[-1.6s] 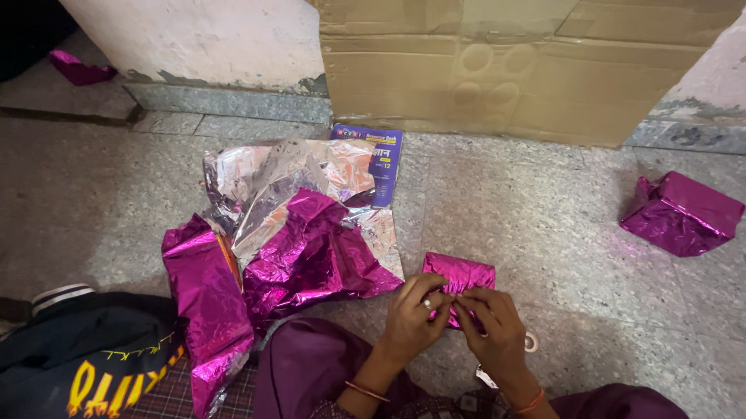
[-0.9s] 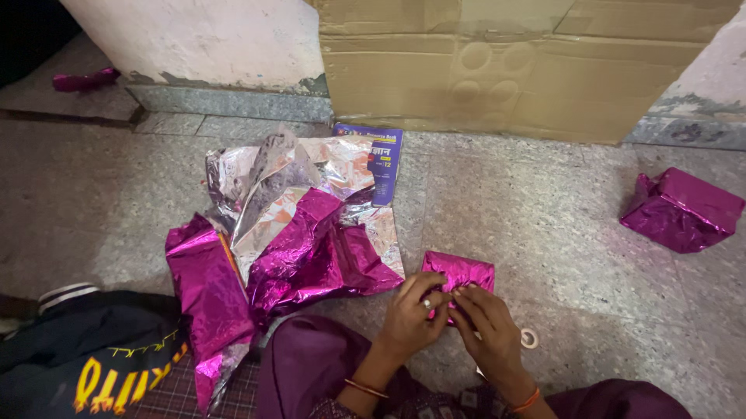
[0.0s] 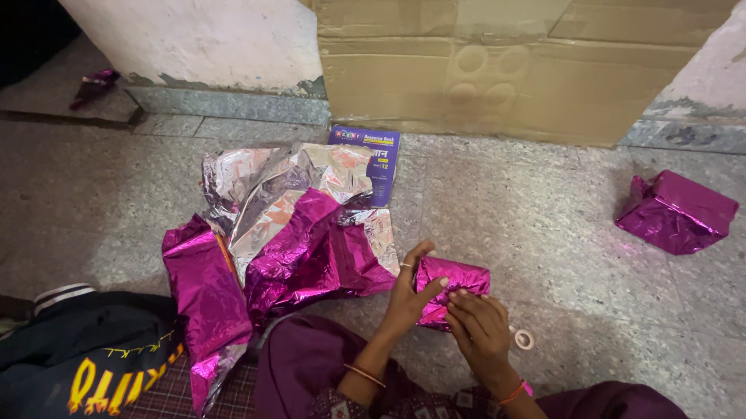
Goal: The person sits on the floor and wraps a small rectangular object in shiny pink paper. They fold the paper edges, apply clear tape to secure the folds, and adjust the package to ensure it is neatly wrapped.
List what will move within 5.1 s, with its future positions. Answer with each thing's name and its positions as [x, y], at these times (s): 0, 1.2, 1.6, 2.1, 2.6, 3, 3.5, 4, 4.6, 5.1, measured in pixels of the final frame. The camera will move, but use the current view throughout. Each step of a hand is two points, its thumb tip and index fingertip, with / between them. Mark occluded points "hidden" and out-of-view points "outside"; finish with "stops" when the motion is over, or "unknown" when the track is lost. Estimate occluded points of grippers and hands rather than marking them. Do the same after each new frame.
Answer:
left hand: [442, 278]/[428, 242] [418, 250]/[429, 237] [448, 292]/[451, 281] [461, 305]/[456, 289] [457, 299]/[450, 295] [458, 303]/[449, 300] [454, 304]/[447, 300] [455, 306]/[451, 299] [433, 281]/[427, 278] [439, 269]/[427, 268]
right hand: [448, 315]/[450, 304] [449, 313]/[446, 298] [486, 298]/[486, 296] [493, 274]/[486, 259] [489, 274]/[487, 262] [490, 279]/[487, 265] [510, 273]/[501, 262] [473, 305]/[459, 291] [467, 306]/[455, 295] [465, 306]/[454, 296]

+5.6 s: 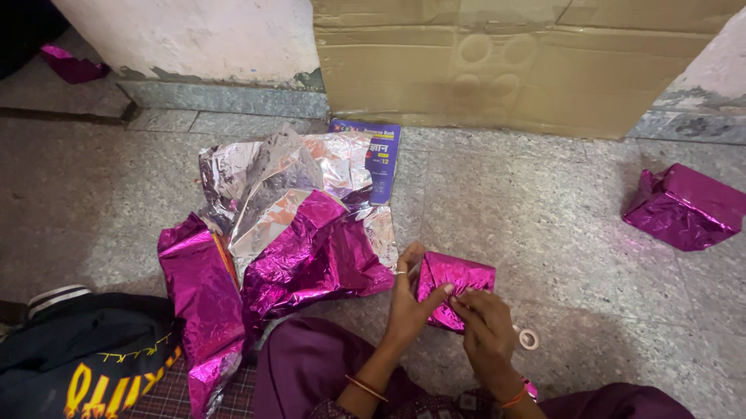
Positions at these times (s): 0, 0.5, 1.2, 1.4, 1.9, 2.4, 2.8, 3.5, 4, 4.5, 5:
left hand: [448, 288]/[416, 246] [450, 295]/[423, 243] [441, 263]/[447, 246] [438, 255]/[448, 247] [423, 263]/[421, 238] [431, 285]/[422, 248] [447, 293]/[423, 240] [447, 290]/[434, 251] [449, 305]/[450, 286] stops
right hand: [462, 310]/[456, 303] [472, 309]/[459, 301] [465, 314]/[453, 305] [464, 312]/[453, 305] [467, 312]/[455, 305] [469, 310]/[457, 304] [492, 302]/[480, 296] [473, 299]/[470, 285] [464, 307]/[468, 291] [458, 305]/[462, 296] [461, 302]/[461, 291]

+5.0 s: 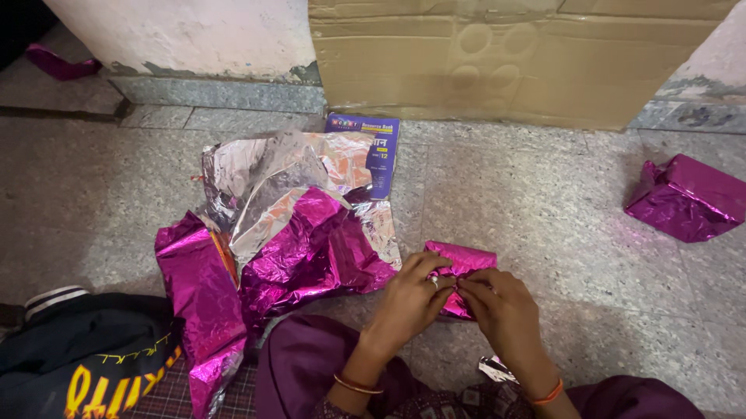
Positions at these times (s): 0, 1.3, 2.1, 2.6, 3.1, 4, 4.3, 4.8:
left hand: [451, 293]/[453, 280] [449, 290]/[449, 282] [449, 308]/[449, 291] [455, 314]/[449, 288] [447, 300]/[451, 280] [446, 300]/[450, 284] [429, 278]/[414, 249] [449, 277]/[428, 233]
right hand: [462, 295]/[463, 284] [462, 291]/[467, 284] [461, 305]/[460, 290] [461, 311]/[459, 289] [473, 299]/[469, 286] [462, 301]/[457, 282] [462, 302]/[455, 284] [470, 301]/[461, 290]

